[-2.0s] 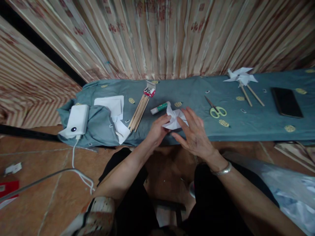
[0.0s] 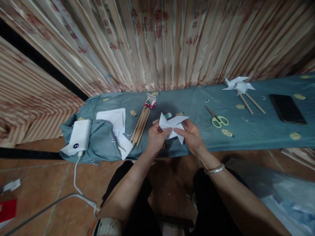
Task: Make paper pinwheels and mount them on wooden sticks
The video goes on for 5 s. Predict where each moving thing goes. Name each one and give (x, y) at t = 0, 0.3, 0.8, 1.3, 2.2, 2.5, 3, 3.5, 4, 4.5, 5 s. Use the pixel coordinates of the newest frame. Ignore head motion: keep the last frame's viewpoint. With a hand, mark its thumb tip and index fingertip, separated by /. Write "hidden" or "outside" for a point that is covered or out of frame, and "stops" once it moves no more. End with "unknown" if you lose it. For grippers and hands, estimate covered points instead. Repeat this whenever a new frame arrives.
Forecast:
white paper pinwheel: (173, 127) (174, 124) (170, 124) (163, 109) (123, 119) (121, 120) (123, 123) (129, 121) (147, 119) (160, 120) (166, 122)
left hand: (174, 129)/(169, 124) (175, 126)/(171, 120) (171, 126)/(167, 121) (164, 112)/(160, 108) (123, 120)/(122, 118) (120, 121)/(121, 119) (122, 125)/(122, 121) (128, 122)/(128, 120) (148, 120)/(145, 118) (161, 121)/(157, 118) (166, 123)/(163, 119)
right hand: (173, 129)/(177, 119) (174, 125)/(178, 116) (174, 124)/(176, 117) (170, 122)/(166, 123) (146, 105)/(147, 104) (143, 105)/(145, 99) unknown

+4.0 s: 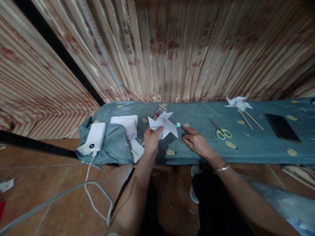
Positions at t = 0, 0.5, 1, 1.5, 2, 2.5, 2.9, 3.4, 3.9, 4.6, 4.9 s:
white paper pinwheel: (163, 125) (175, 127) (179, 129) (185, 129) (186, 131) stops
small metal thumbtack: hidden hidden (199, 131) (189, 134) stops
left hand: (165, 126)/(161, 124) (176, 128)/(171, 125) (180, 130)/(176, 127) (188, 132)/(183, 128) (190, 133)/(184, 130) stops
right hand: (184, 139)/(182, 141) (183, 139)/(183, 142) (197, 133)/(198, 132) (190, 135)/(190, 136) stops

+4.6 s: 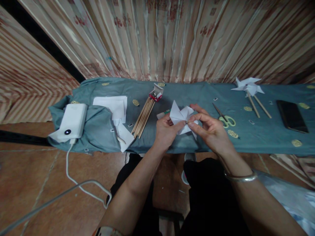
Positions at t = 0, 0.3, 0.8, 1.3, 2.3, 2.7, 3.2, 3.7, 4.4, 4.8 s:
left hand: (188, 122)/(183, 117) (188, 123)/(183, 118) (188, 123)/(184, 117) (189, 123)/(183, 117) (189, 123)/(182, 120) (190, 124)/(183, 121) (189, 123)/(183, 122) (188, 124)/(182, 122) (186, 125)/(180, 124) (187, 124)/(180, 124)
right hand: (188, 124)/(189, 123) (188, 124)/(189, 124) (187, 123)/(188, 124) (187, 124)/(187, 123) (185, 123)/(184, 121) (185, 124)/(185, 120) (185, 124)/(185, 121) (184, 124)/(185, 121) (182, 125)/(182, 121) (182, 124)/(182, 121)

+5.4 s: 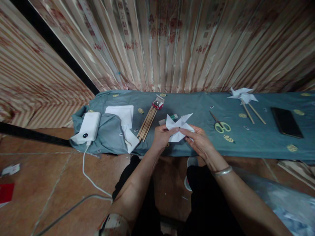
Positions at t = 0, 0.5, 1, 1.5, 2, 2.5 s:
left hand: (183, 129)/(178, 129) (183, 129)/(178, 127) (183, 129)/(179, 128) (176, 127)/(175, 128) (150, 126)/(152, 125) (151, 127)/(152, 128)

